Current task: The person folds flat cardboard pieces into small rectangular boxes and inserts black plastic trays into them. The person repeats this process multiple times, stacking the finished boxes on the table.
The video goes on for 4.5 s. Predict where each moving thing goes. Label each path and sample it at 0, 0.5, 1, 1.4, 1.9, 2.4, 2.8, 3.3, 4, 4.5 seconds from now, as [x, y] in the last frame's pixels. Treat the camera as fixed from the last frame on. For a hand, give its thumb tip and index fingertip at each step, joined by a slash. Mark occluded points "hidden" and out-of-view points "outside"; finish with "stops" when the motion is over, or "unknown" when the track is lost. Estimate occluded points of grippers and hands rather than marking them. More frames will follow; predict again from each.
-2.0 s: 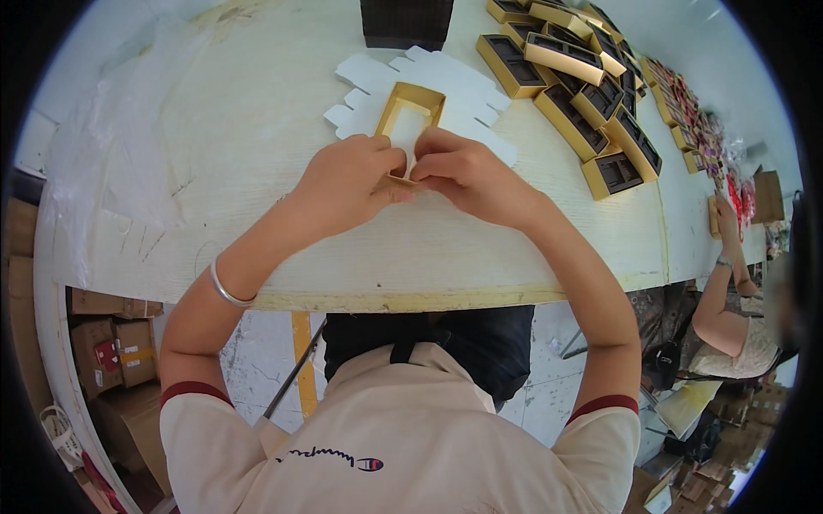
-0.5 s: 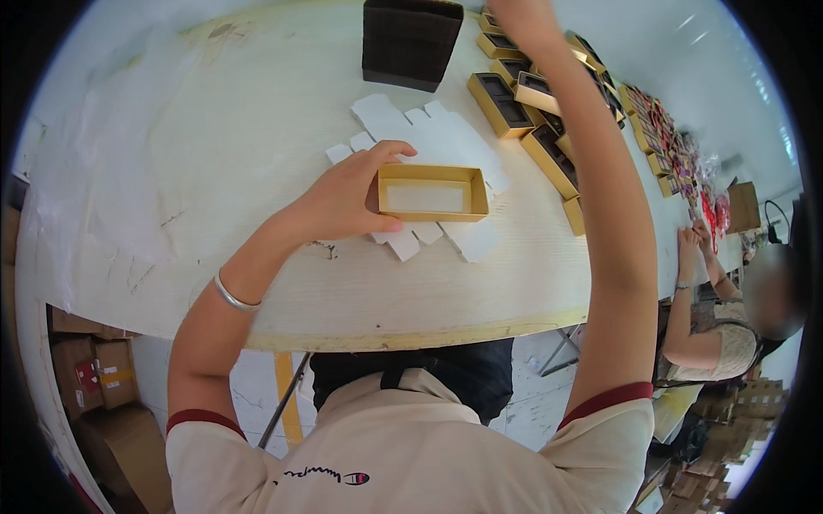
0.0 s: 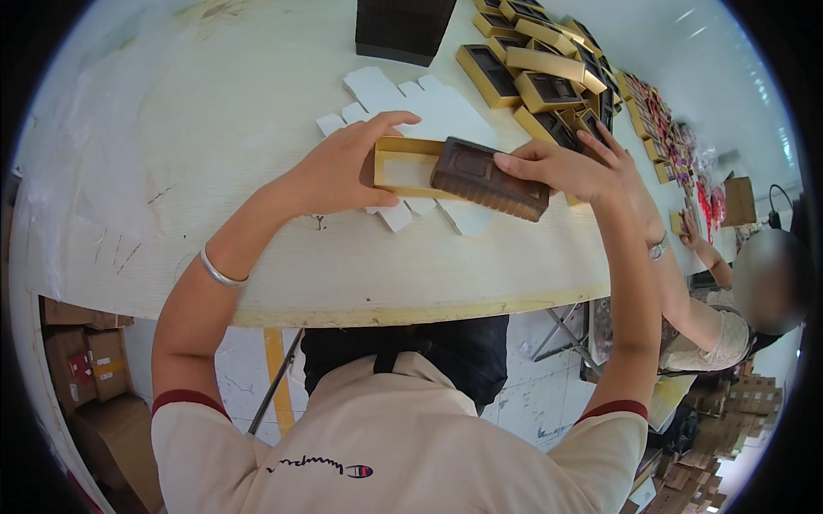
gold cardboard box: [422, 168] [436, 183] [417, 197] [412, 200] [413, 197] [412, 191] [412, 182] hidden hidden hidden
black plastic tray: [490, 179] [446, 174] [421, 186] [414, 189] [416, 186] [412, 183] [415, 171] hidden hidden hidden
gold cardboard box: [411, 116] [411, 116] [411, 116] [411, 116] [411, 116] [411, 116] [411, 116] [392, 146] [393, 179] [389, 173]
left hand: [388, 203]/[414, 125] [389, 203]/[423, 143] [396, 215]/[425, 144] [398, 229]/[424, 149] [405, 216]/[428, 154] [390, 175]/[416, 136] [379, 131]/[382, 91] [369, 247]/[383, 180] [367, 222]/[358, 210] [372, 211]/[369, 201]
right hand: [490, 159]/[513, 190] [507, 196]/[491, 156] [460, 232]/[447, 184] [479, 214]/[448, 187] [451, 233]/[444, 199] [405, 271]/[430, 201] [441, 219]/[440, 178] [617, 44]/[631, 18] [432, 214]/[440, 209] [426, 218]/[421, 208]

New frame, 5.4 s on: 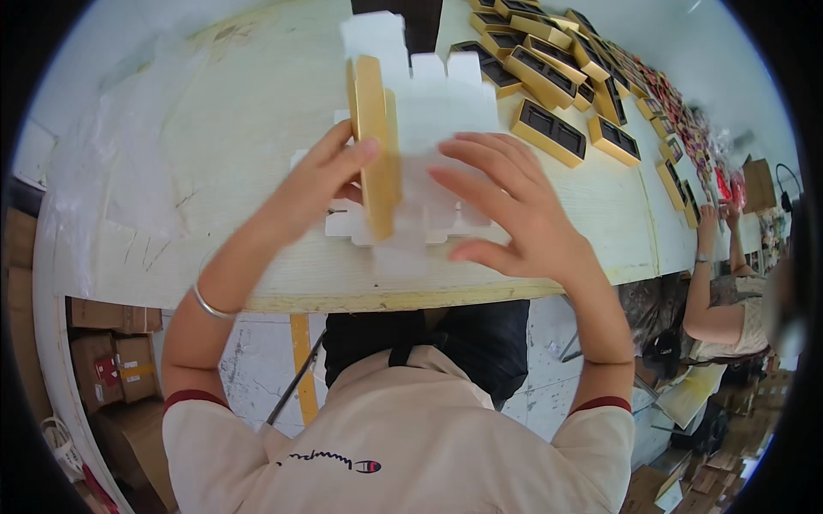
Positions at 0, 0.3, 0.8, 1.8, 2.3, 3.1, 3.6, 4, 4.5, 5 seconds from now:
gold cardboard box: [411, 148] [401, 188] [400, 175] [400, 180] [403, 197] [389, 191] [391, 170] [388, 168] [407, 131] [392, 192]
left hand: [380, 137]/[388, 140] [402, 156]/[393, 140] [394, 223]/[402, 189] [375, 161]/[384, 139] [374, 226]/[391, 198] [392, 227]/[386, 222] [401, 205]/[394, 183] [390, 216]/[384, 208] [349, 175]/[371, 139] [375, 246]/[363, 226]
right hand: [439, 227]/[433, 177] [458, 233]/[455, 217] [410, 194]/[419, 181] [445, 201]/[445, 196] [427, 237]/[430, 221] [438, 261]/[405, 209] [412, 206]/[412, 191] [416, 223]/[407, 209] [450, 165]/[451, 156] [439, 238]/[418, 220]

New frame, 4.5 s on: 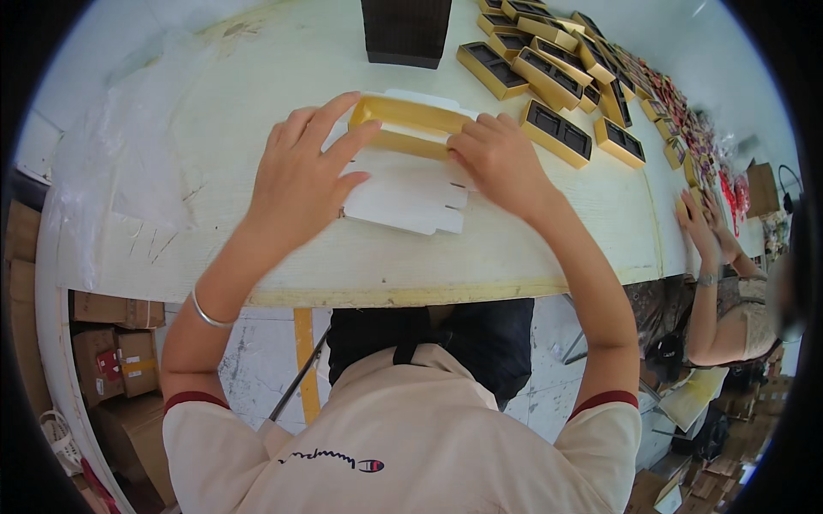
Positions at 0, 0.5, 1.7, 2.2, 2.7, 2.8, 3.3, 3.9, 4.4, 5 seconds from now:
gold cardboard box: [411, 128] [396, 190] [381, 175] [384, 165] [386, 168] [388, 168] [391, 166] [396, 171] [426, 201] [418, 204]
black plastic tray: hidden hidden hidden hidden hidden hidden hidden outside [438, 188] [420, 193]
left hand: [354, 172]/[376, 136] [379, 242]/[368, 222] [383, 209]/[381, 182] [386, 220]/[384, 204] [382, 225]/[375, 220] [381, 224]/[373, 219] [376, 206]/[368, 157] [364, 210]/[371, 132] [377, 210]/[414, 151] [406, 216]/[427, 159]
right hand: [454, 162]/[455, 154] [443, 235]/[422, 216] [403, 217]/[403, 198] [403, 235]/[391, 194] [418, 226]/[411, 226] [414, 226]/[409, 224] [436, 4]/outside outside/[472, 4] [473, 151]/[472, 156] [460, 225]/[443, 193]

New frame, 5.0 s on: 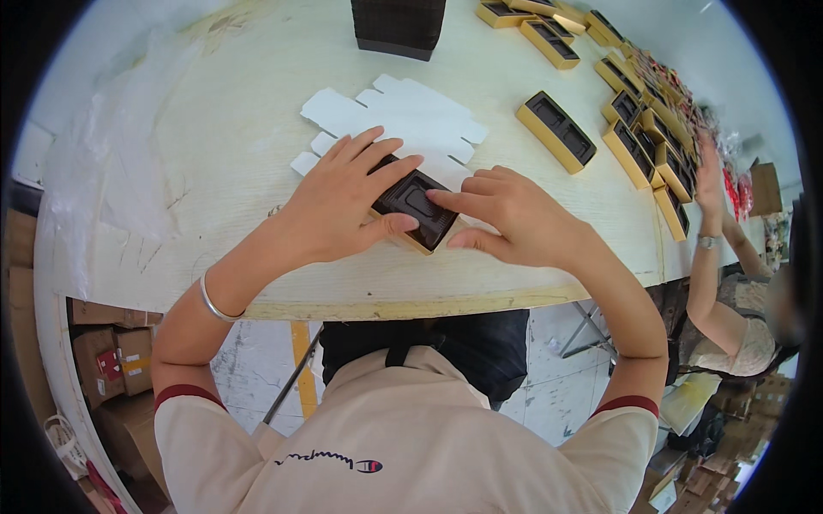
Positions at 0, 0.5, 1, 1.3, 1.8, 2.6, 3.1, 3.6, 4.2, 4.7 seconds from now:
gold cardboard box: [409, 211] [397, 204] [510, 122] hidden hidden hidden hidden hidden hidden hidden
black plastic tray: [411, 199] [401, 192] [519, 104] hidden hidden hidden hidden hidden hidden hidden
gold cardboard box: [399, 126] [399, 126] [399, 126] [399, 126] [380, 178] [378, 153] [370, 146] [376, 128] [371, 222] [375, 187]
left hand: [396, 223]/[419, 162] [387, 225]/[419, 168] [326, 422]/[381, 312] unknown
right hand: [453, 234]/[435, 200] [431, 245]/[432, 205] [546, 154]/[540, 129] [521, 158]/[532, 112] [424, 251]/[416, 214] [417, 199]/[416, 190] [415, 188]/[417, 183] [400, 132]/[412, 137] [450, 253]/[441, 233] [403, 210]/[408, 191]

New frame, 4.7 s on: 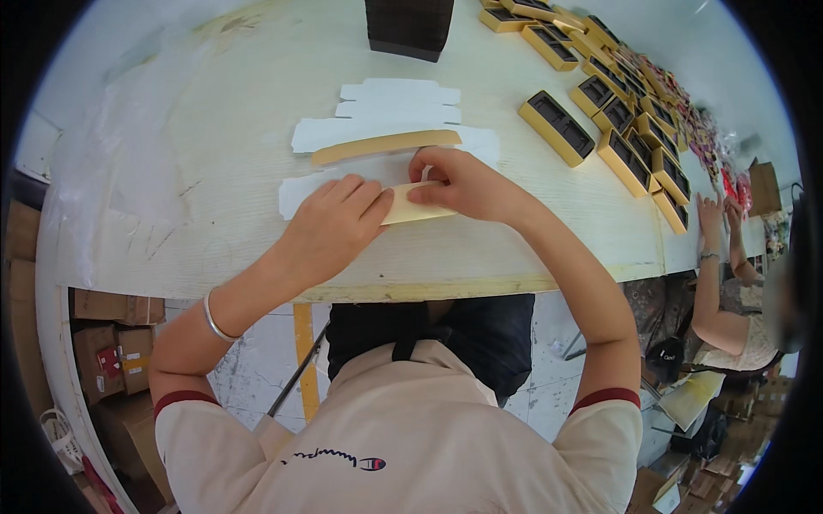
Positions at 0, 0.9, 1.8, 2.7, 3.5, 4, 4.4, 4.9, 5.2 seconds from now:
gold cardboard box: [386, 177] [388, 182] [406, 182] [401, 175] [399, 150] [411, 168] [405, 170] [397, 165] [391, 155]
left hand: [383, 229]/[391, 198] [353, 174]/[373, 149] [397, 234]/[406, 203] [404, 217]/[394, 216] [411, 195]/[406, 161] [367, 200]/[377, 189] [388, 224]/[390, 194] [397, 230]/[392, 209] [397, 210]/[391, 202]
right hand: [413, 199]/[417, 182] [404, 224]/[394, 209] [416, 223]/[414, 201] [427, 240]/[411, 211] [433, 208]/[422, 190] [443, 183]/[444, 171] [449, 190]/[436, 171] [429, 218]/[432, 207] [443, 222]/[425, 189]

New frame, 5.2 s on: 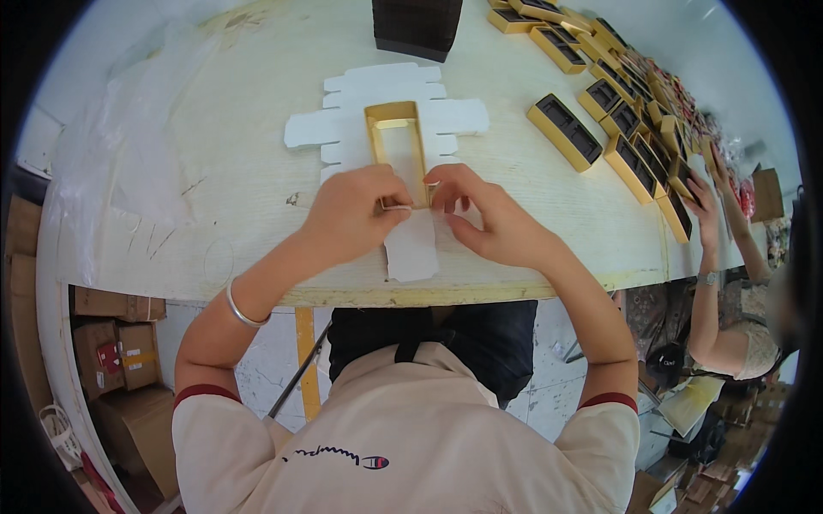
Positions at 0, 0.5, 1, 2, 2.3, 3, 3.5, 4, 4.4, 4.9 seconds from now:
gold cardboard box: [397, 157] [392, 124] [389, 120] [413, 138] [416, 136] [425, 150] [436, 166] [437, 165] [442, 167] [479, 127]
black plastic tray: hidden hidden hidden outside outside [427, 138] [439, 153] [440, 159] [445, 156] [484, 115]
left hand: [402, 213]/[396, 204] [393, 159]/[391, 158] [393, 161]/[386, 153] [372, 170]/[376, 110] [378, 172]/[378, 118] [387, 176]/[398, 110] [389, 183]/[422, 122] [443, 202]/[451, 132] [432, 189]/[453, 137] [388, 182]/[384, 109]
right hand: [449, 226]/[432, 192] [422, 167]/[418, 143] [404, 168]/[403, 160] outside outside [461, 125]/[470, 94] [481, 205]/[472, 156] [497, 185]/[462, 161] [465, 190]/[454, 169] [514, 162]/[513, 114]

